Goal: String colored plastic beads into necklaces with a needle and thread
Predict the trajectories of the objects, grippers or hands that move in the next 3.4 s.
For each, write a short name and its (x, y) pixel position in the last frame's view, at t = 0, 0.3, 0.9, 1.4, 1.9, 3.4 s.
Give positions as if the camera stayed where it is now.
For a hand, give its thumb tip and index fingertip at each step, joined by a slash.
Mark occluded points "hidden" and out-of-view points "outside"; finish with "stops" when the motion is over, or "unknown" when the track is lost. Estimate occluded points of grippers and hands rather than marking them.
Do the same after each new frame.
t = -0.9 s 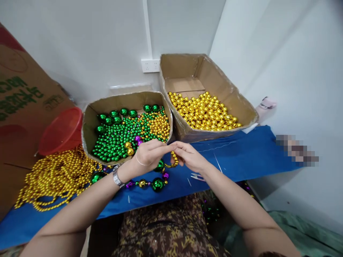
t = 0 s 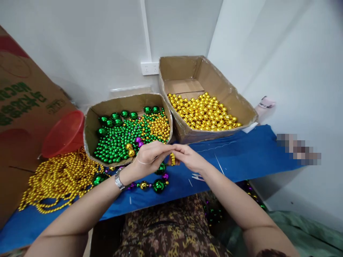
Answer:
green, purple and gold bead necklace: (161, 172) (160, 171) (158, 168) (163, 164) (164, 163) (164, 129)
left hand: (169, 153)/(178, 147) (167, 152)/(174, 148) (147, 147)/(148, 155) (155, 137)/(155, 146) (158, 136)/(160, 144) outside
right hand: (171, 150)/(167, 154) (170, 154)/(169, 159) (176, 151)/(178, 156) (195, 129)/(195, 135) (186, 137)/(182, 139) unknown

